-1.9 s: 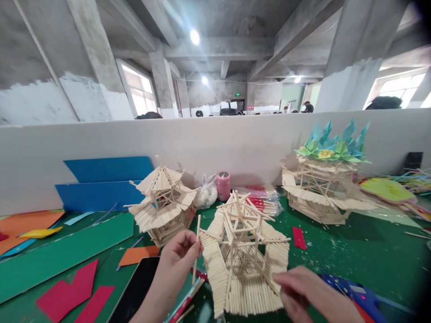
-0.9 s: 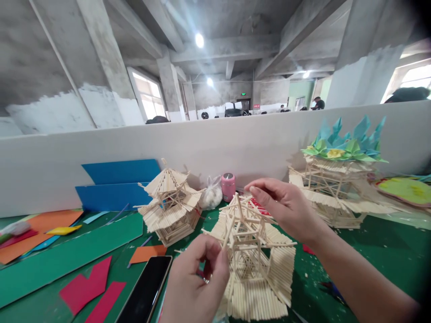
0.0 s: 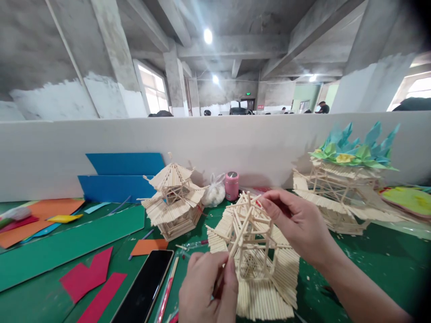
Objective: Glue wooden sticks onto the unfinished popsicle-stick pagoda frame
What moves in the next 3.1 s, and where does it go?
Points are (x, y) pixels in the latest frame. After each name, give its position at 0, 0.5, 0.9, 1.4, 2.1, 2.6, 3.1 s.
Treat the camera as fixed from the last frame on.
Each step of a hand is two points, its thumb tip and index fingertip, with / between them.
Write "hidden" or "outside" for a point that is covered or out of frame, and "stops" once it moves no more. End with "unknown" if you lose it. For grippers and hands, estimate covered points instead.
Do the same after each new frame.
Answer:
thin wooden stick: (240, 235) (242, 230) (244, 228) stops
left hand: (232, 266)/(235, 268) (237, 261)/(241, 245) stops
right hand: (264, 203)/(260, 209) (263, 202)/(255, 194) (261, 205)/(248, 198) (259, 206)/(246, 200) (257, 207)/(245, 200) stops

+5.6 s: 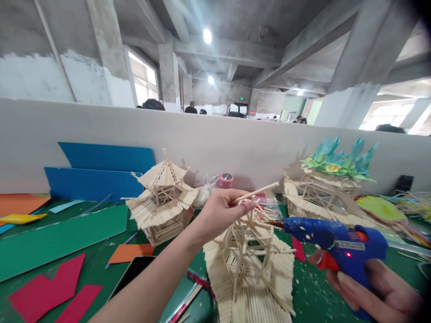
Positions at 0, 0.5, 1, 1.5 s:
thin wooden stick: (256, 192) (265, 197) (262, 193) (263, 193)
blue hot glue gun: hidden (332, 239) (325, 241) (321, 239)
left hand: (257, 204)/(261, 205) (261, 202)/(251, 218) (260, 200)/(259, 213) (261, 199)/(252, 216)

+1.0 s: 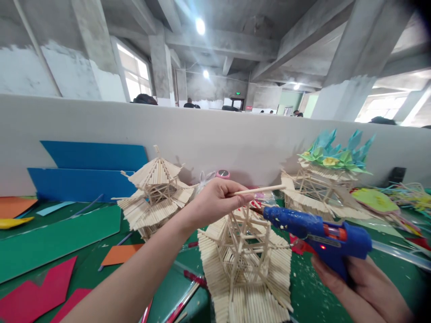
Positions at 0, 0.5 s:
right hand: (315, 267)/(306, 254) (314, 265)/(308, 236)

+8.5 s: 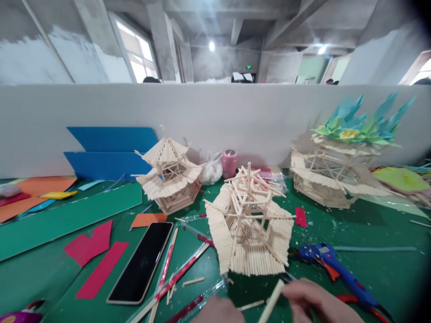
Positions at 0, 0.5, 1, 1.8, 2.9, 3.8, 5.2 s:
thin wooden stick: hidden (249, 228) (237, 207) (236, 200) (239, 200) stops

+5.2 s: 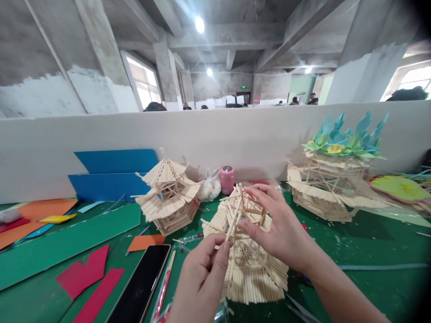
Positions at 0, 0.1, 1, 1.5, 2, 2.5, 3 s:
left hand: (235, 243)/(238, 250) (236, 244)/(238, 252) (234, 241)/(236, 252) (234, 239)/(234, 258) stops
right hand: (244, 222)/(244, 190) (244, 222)/(244, 190) (248, 230)/(249, 203) (251, 226)/(251, 202) (257, 225)/(259, 202) (258, 226)/(260, 202) (261, 227)/(262, 203)

